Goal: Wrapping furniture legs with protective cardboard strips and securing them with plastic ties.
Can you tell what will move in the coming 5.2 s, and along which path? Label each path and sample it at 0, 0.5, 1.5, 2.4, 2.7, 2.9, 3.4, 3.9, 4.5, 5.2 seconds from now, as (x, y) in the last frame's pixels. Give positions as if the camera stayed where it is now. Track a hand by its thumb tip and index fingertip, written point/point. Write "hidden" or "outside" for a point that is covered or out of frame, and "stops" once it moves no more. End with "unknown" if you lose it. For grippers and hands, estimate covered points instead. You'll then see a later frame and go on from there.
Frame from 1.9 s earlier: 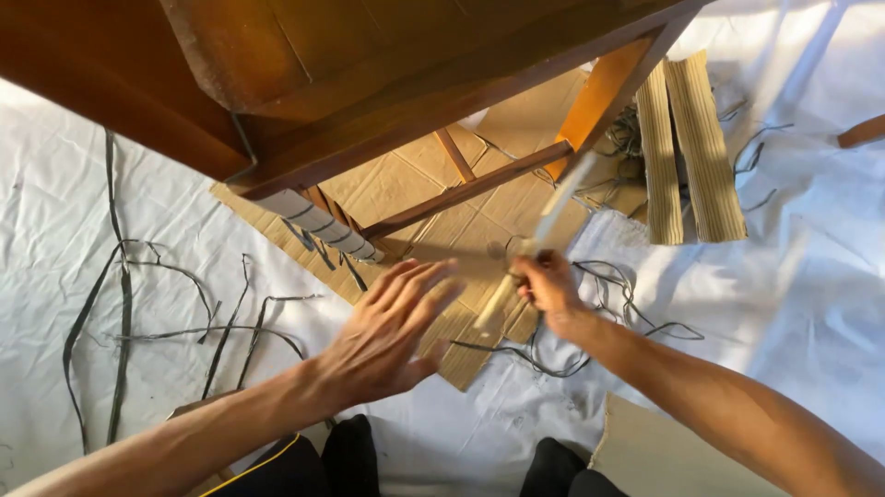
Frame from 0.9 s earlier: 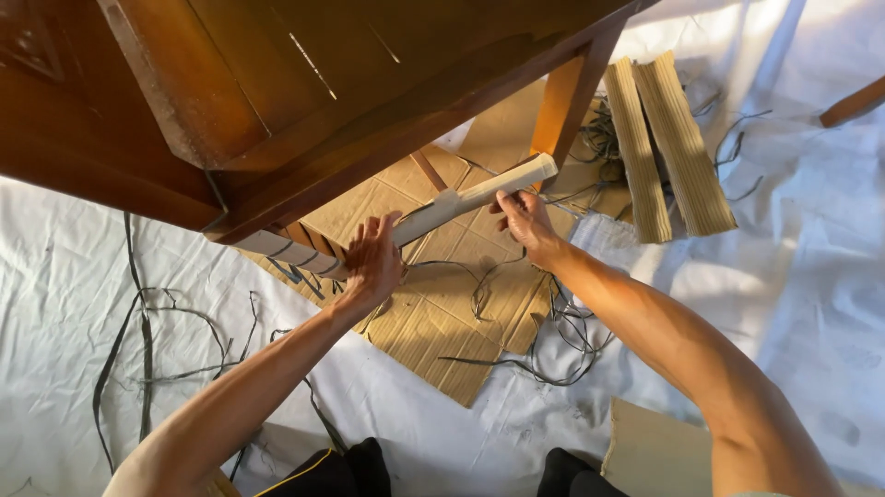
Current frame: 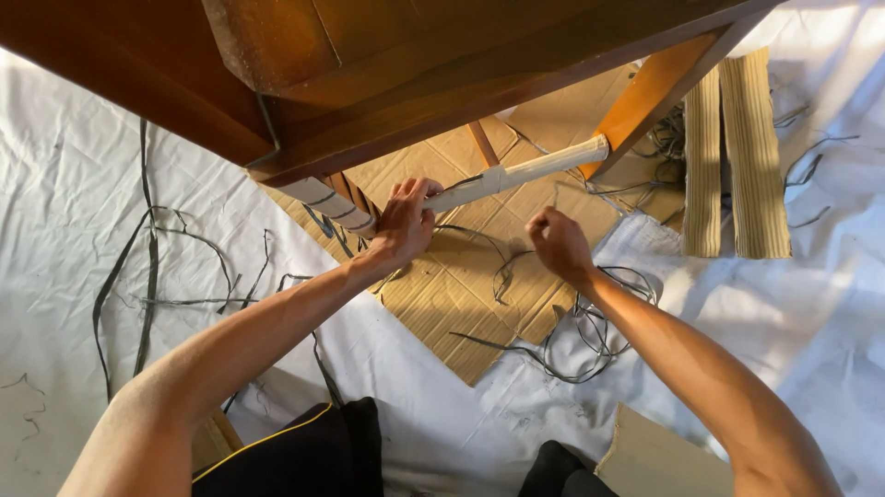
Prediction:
dark plastic tie: (503, 273) (507, 280) (679, 271) (555, 289) (549, 269) (548, 264) (509, 241) (487, 231) (480, 245) (479, 206)
left hand: (427, 213)/(436, 191) (429, 213)/(437, 191) (440, 227)/(443, 192) (525, 291)/(526, 281) (492, 265)/(493, 257) (512, 297)/(513, 289) (454, 171)/(452, 169) (441, 171)/(435, 156) (469, 158)/(459, 170) (459, 151)/(462, 147)
right hand: (529, 223)/(536, 224) (510, 279)/(518, 274) (700, 224)/(706, 230) (585, 254)/(586, 254) (634, 253)/(647, 248) (625, 246)/(642, 221) (550, 279)/(548, 291) (508, 281)/(505, 290) (470, 191)/(469, 201) (493, 223)/(491, 232)

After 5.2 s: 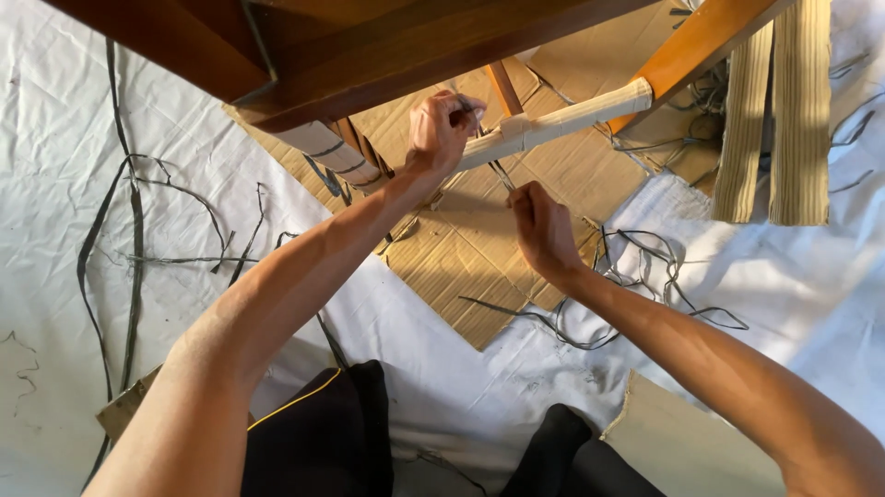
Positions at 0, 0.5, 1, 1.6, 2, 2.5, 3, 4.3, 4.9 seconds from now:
dark plastic tie: (501, 174) (502, 129) (496, 137) (491, 160) (484, 156) (487, 153) (489, 143) (488, 137) (484, 128)
left hand: (479, 110)/(482, 106) (501, 170)/(504, 167) (498, 139)/(492, 138) (479, 118)/(477, 139) (472, 113)/(472, 139) (469, 104)/(471, 124) (465, 83)/(472, 98) (434, 91)/(431, 80) (444, 57)/(435, 52)
right hand: (517, 193)/(512, 204) (523, 79)/(518, 105) (517, 37)/(514, 48) (481, 181)/(485, 154) (474, 175)/(497, 149) (491, 178)/(485, 193) (512, 225)/(514, 226) (582, 191)/(585, 189) (546, 225)/(550, 228)

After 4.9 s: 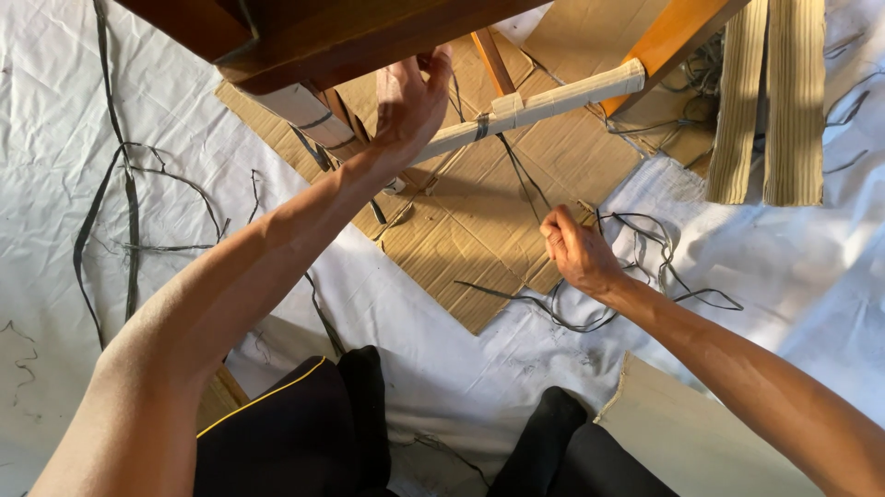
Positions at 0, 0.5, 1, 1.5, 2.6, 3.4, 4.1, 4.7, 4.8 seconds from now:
dark plastic tie: (483, 127) (486, 124) (487, 124) (487, 137) (507, 118) (487, 118) (504, 120) stops
left hand: (442, 54)/(434, 48) (469, 74)/(464, 58) (460, 82)/(454, 65) (493, 87)/(492, 65) (516, 98)/(519, 88) (504, 86)/(500, 85) (494, 59)/(491, 56) (495, 58)/(496, 58) (495, 62)/(498, 63)
right hand: (545, 226)/(550, 229) (524, 186)/(546, 169) (490, 154)/(488, 159) (500, 170)/(501, 166) (521, 142)/(523, 152) (482, 136)/(479, 135) (508, 170)/(501, 164) (501, 187)/(496, 181) (501, 191)/(496, 189)

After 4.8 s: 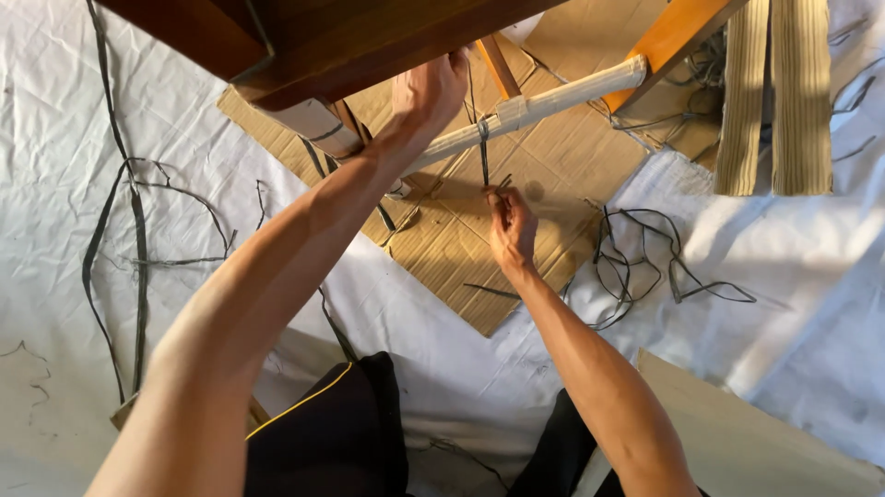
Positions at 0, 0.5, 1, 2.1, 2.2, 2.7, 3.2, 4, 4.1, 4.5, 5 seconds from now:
dark plastic tie: (484, 131) (503, 126) (487, 125) (484, 127) (483, 126) (482, 121) (492, 118) (492, 114) (494, 116) (490, 118) (500, 121)
left hand: (473, 68)/(476, 69) (500, 104)/(506, 108) (487, 79)/(494, 89) (473, 120)/(485, 111) (474, 117)/(489, 109) (472, 122)/(488, 119) (492, 103)/(494, 97) (484, 103)/(485, 106) (488, 116)/(489, 116) (482, 137)/(489, 97) (489, 133)/(488, 120)
right hand: (490, 196)/(486, 193) (493, 127)/(492, 123) (503, 107)/(490, 121) (513, 103)/(501, 116) (520, 102)/(504, 112) (530, 98)/(513, 102) (523, 104)/(507, 101) (523, 84)/(519, 99) (523, 85)/(522, 98) (516, 97)/(508, 107) (524, 96)/(518, 107)

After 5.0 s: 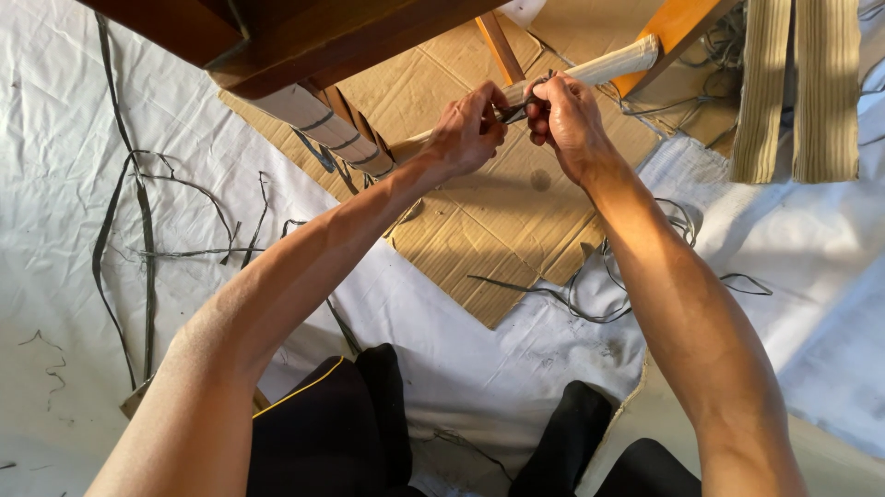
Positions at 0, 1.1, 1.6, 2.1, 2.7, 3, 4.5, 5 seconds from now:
dark plastic tie: (513, 112) (491, 109) (483, 119) (480, 117) (482, 116) (485, 116) (492, 94) (484, 114)
left hand: (502, 125)/(500, 111) (504, 84)/(504, 104) (454, 33)/(464, 43) (507, 48)/(501, 73) (482, 156)/(477, 176) (485, 168)/(478, 184) (482, 100)/(476, 118) (492, 104)/(485, 89)
right hand: (540, 85)/(532, 97) (515, 91)/(507, 100) (496, 167)/(491, 177) (489, 109)/(491, 103) (482, 93)/(489, 99) (483, 90)/(487, 95) (483, 89)/(488, 107) (497, 105)/(492, 103)

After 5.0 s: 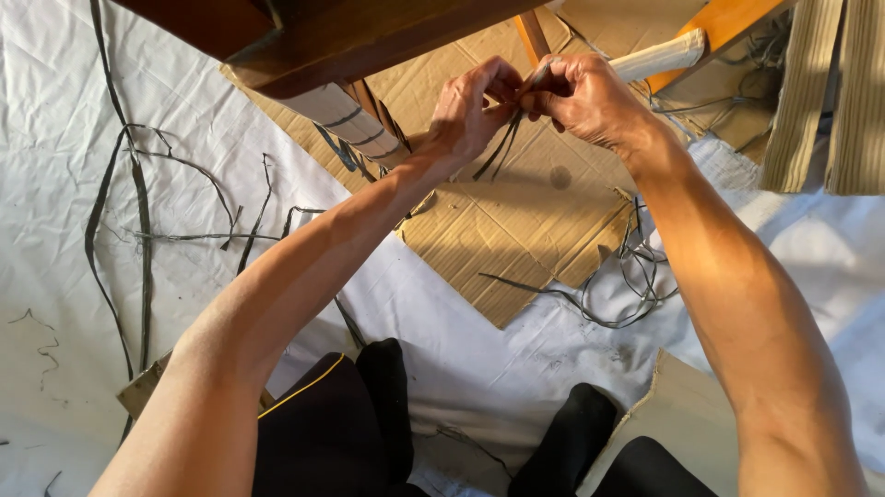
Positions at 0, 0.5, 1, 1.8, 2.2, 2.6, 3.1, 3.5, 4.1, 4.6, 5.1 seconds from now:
dark plastic tie: hidden hidden hidden (642, 278) (642, 278) (613, 291) (560, 285) (532, 219) (526, 237) (524, 225) (510, 216)
left hand: (523, 100)/(517, 84) (515, 90)/(521, 88) (509, 95)/(502, 98) (581, 418)/(618, 404) (623, 403)/(706, 390) (505, 178)/(531, 148) (491, 179)/(513, 150) (472, 103)/(474, 88) (485, 98)/(468, 99) (486, 101)/(466, 92) (489, 101)/(485, 105)
right hand: (529, 101)/(524, 99) (526, 98)/(532, 88) (529, 103)/(534, 101) (676, 195)/(679, 191) (585, 286)/(612, 284) (592, 261)/(603, 265) (541, 284)/(549, 277) (511, 171)/(510, 173) (493, 146)/(484, 143) (495, 140)/(485, 141) (489, 139)/(479, 138)

